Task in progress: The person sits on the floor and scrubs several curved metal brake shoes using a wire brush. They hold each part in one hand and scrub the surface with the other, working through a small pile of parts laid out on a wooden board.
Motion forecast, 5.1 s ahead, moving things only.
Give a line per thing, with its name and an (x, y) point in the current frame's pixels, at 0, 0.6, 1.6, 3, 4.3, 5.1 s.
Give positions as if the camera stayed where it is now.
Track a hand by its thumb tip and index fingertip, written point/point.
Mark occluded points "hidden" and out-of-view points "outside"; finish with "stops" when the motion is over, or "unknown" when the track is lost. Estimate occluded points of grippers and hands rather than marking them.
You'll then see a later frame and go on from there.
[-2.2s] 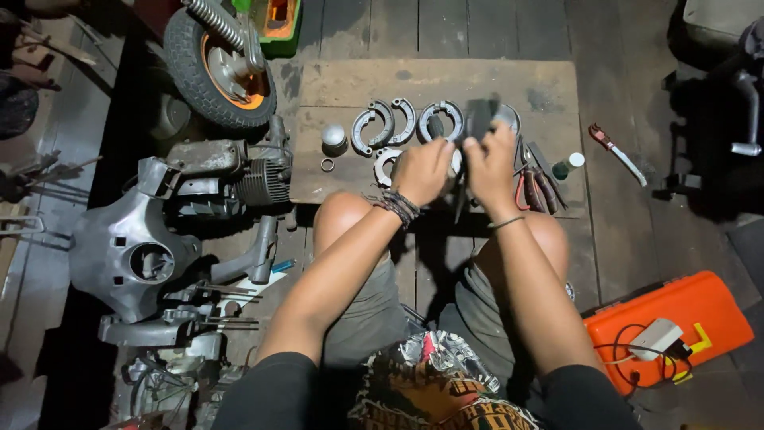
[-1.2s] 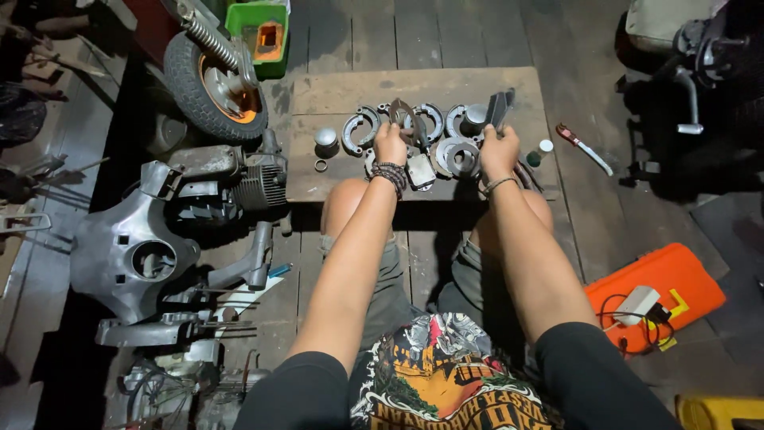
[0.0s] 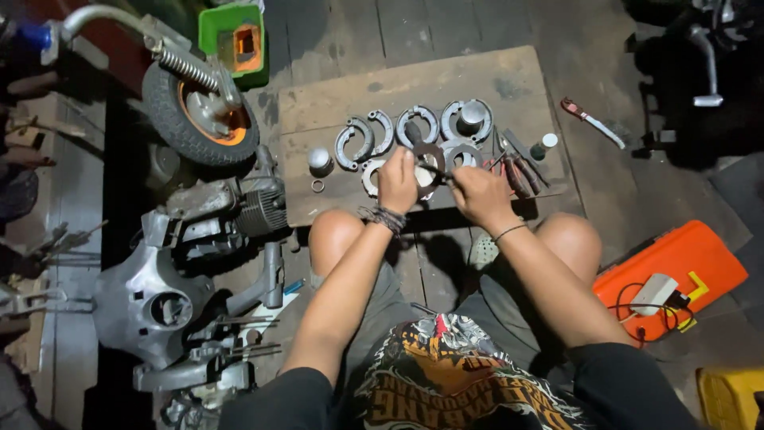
brown flat metal ring: (426, 164) (385, 146) (424, 131) (428, 133) (428, 118) (444, 125)
black wire brush: (451, 178) (470, 168) (457, 141) (461, 146) (486, 137) (464, 147)
left hand: (407, 153)/(414, 160) (354, 139)/(366, 144) (400, 115)/(418, 127) (403, 120)/(416, 129) (402, 123)/(413, 121) (416, 133)/(427, 130)
right hand: (452, 185)/(454, 181) (472, 175)/(476, 172) (464, 152)/(459, 135) (467, 155)/(467, 143) (485, 145)/(485, 137) (467, 158)/(466, 145)

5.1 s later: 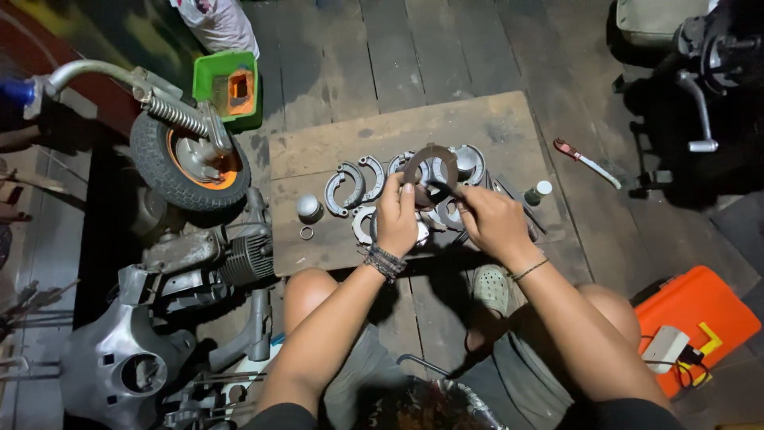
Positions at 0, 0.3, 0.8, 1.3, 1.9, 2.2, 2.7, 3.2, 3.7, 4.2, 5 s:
brown flat metal ring: (431, 174) (437, 177) (440, 168) (419, 150) (441, 165) (441, 175) (423, 170) (436, 179) stops
black wire brush: (454, 195) (459, 187) (477, 184) (498, 181) (467, 182) (462, 186) (463, 182) (457, 190) (462, 190) (460, 187) (457, 186)
left hand: (402, 184)/(414, 180) (414, 186)/(423, 185) (418, 180)/(427, 175) (390, 165)/(401, 158) (413, 174)/(424, 171) (423, 183)/(428, 181) (416, 190)/(408, 174) (430, 197)/(422, 181) stops
right hand: (458, 206)/(457, 193) (465, 199)/(462, 189) (484, 197)/(489, 194) (503, 193)/(516, 200) (472, 192)/(477, 188) (466, 197)/(472, 191) (467, 193)/(476, 190) (465, 196)/(467, 191) (471, 197)/(475, 192) (465, 195)/(466, 188) (464, 194)/(468, 190)

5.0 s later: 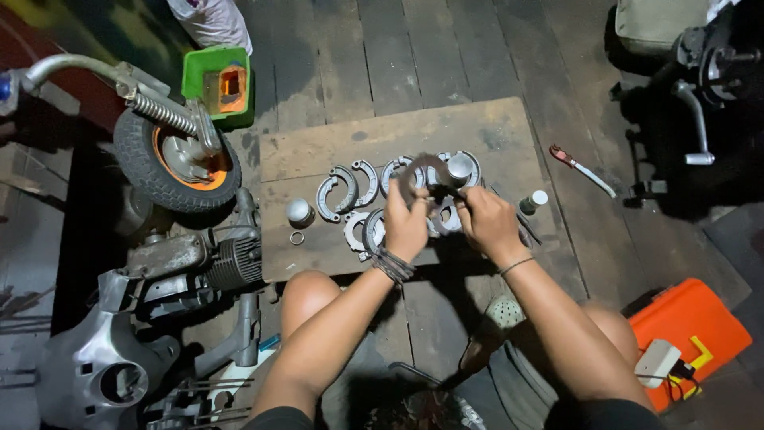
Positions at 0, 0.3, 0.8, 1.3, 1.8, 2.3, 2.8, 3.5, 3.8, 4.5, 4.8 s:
brown flat metal ring: (426, 184) (421, 180) (436, 179) (405, 165) (396, 163) (399, 167) (422, 168) (434, 185) (434, 188) (432, 193) (431, 194)
black wire brush: (451, 195) (455, 193) (451, 197) (435, 193) (427, 188) (428, 192) (446, 197) (478, 187) (475, 189) (461, 196) (460, 195)
left hand: (422, 202)/(420, 186) (422, 199)/(417, 185) (439, 194)/(424, 185) (412, 175)/(392, 166) (397, 174)/(379, 169) (398, 177)/(380, 173) (430, 179)/(403, 164) (420, 179)/(420, 163) (419, 180)/(423, 166) (413, 181)/(422, 172) (412, 183)/(420, 171)
right hand: (458, 203)/(462, 199) (459, 202)/(465, 197) (451, 209)/(460, 215) (495, 191)/(507, 193) (481, 225)/(490, 212) (470, 222)/(476, 201) (455, 208)/(450, 192) (502, 199)/(490, 185) (503, 203)/(490, 185) (490, 213)/(472, 190) (488, 215)/(470, 190)

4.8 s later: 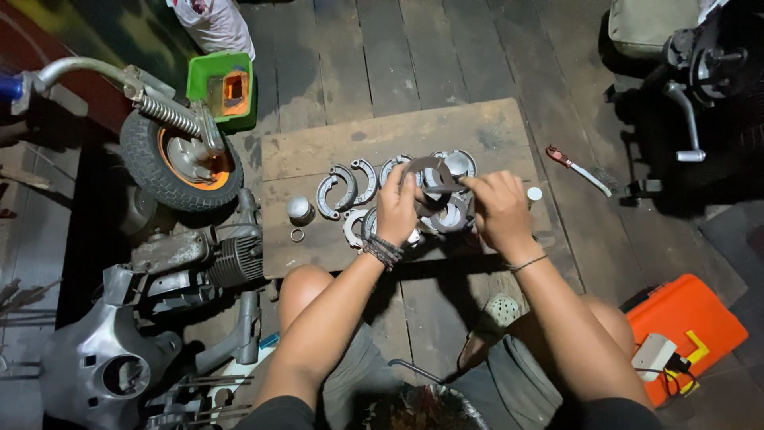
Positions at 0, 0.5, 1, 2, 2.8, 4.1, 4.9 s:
brown flat metal ring: (427, 185) (422, 182) (407, 171) (449, 183) (425, 177) (451, 182) (427, 166)
black wire brush: (456, 188) (454, 187) (475, 170) (495, 168) (470, 185) (493, 167) (464, 182)
left hand: (409, 174)/(416, 164) (402, 172)/(412, 162) (379, 162)/(385, 148) (443, 192)/(429, 168) (415, 184)/(402, 155) (440, 190)/(442, 169) (424, 186)/(423, 172)
right hand: (483, 207)/(466, 182) (480, 199)/(463, 179) (498, 195)/(486, 168) (471, 184)/(476, 179) (474, 193)/(482, 190) (479, 183)/(481, 189) (470, 194)/(473, 168)

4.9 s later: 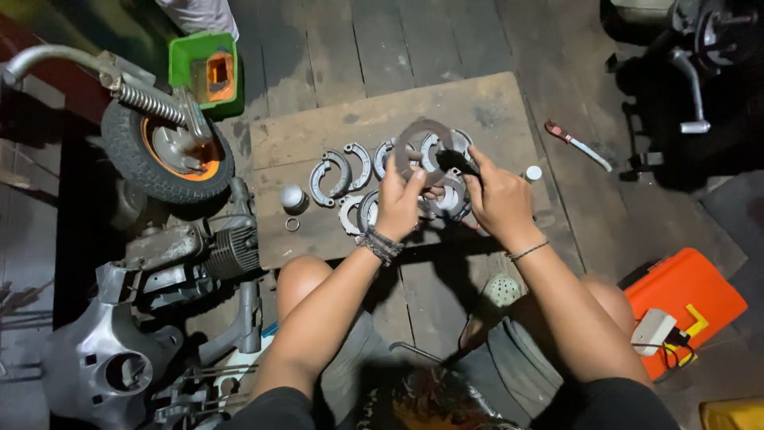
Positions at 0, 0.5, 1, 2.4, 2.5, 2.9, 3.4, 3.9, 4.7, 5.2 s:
brown flat metal ring: (424, 150) (426, 153) (413, 148) (411, 148) (395, 134) (438, 167) (426, 157) (437, 172) (445, 177) (433, 148)
black wire brush: (463, 166) (459, 166) (494, 151) (458, 168) (466, 161) (484, 157) (473, 164) (455, 180) (484, 162) (482, 154)
left hand: (421, 171)/(420, 157) (424, 173)/(421, 163) (404, 163)/(399, 146) (418, 169)/(428, 188) (400, 159)/(412, 171) (432, 189)/(434, 194) (439, 180)/(445, 186) (442, 195)/(443, 205) (446, 197)/(445, 205) (436, 172)/(437, 168)
right hand: (470, 178)/(472, 150) (467, 178)/(472, 134) (491, 161)/(487, 153) (468, 179)/(474, 139) (475, 174)/(481, 138) (469, 170)/(471, 175) (476, 174)/(481, 184) (467, 188)/(468, 146) (472, 174)/(472, 174) (490, 161)/(481, 156)

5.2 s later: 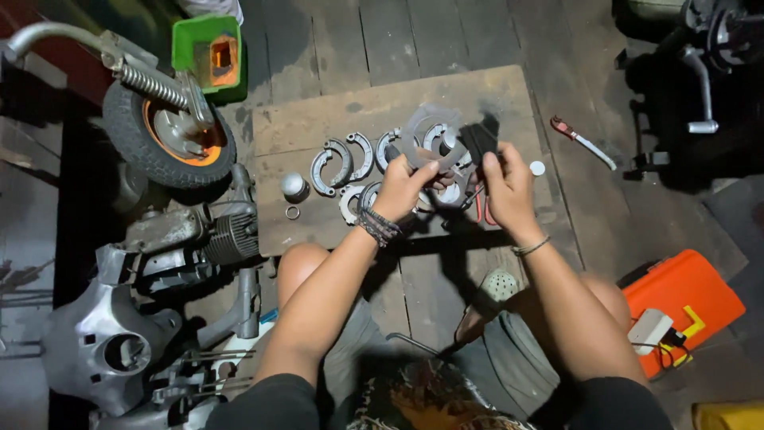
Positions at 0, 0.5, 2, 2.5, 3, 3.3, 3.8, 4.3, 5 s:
brown flat metal ring: (433, 139) (423, 137) (436, 157) (440, 158) (426, 157) (419, 160) (423, 161) (442, 183) (435, 144)
black wire brush: (482, 146) (467, 153) (504, 141) (494, 149) (462, 168) (460, 168) (454, 172) (481, 157) (472, 156)
left hand: (435, 163)/(437, 158) (429, 164)/(437, 153) (427, 180)/(438, 177) (447, 177)/(452, 170) (430, 177)/(433, 182) (424, 177)/(429, 180) (425, 177)/(429, 180) (436, 188)/(438, 192) (440, 172)/(446, 184)
right hand: (490, 153)/(481, 148) (481, 164)/(474, 149) (487, 157)/(486, 153) (480, 159)/(480, 166) (464, 180)/(463, 142) (461, 177)/(467, 127) (458, 181)/(466, 131) (462, 165)/(470, 172) (479, 166)/(476, 146)

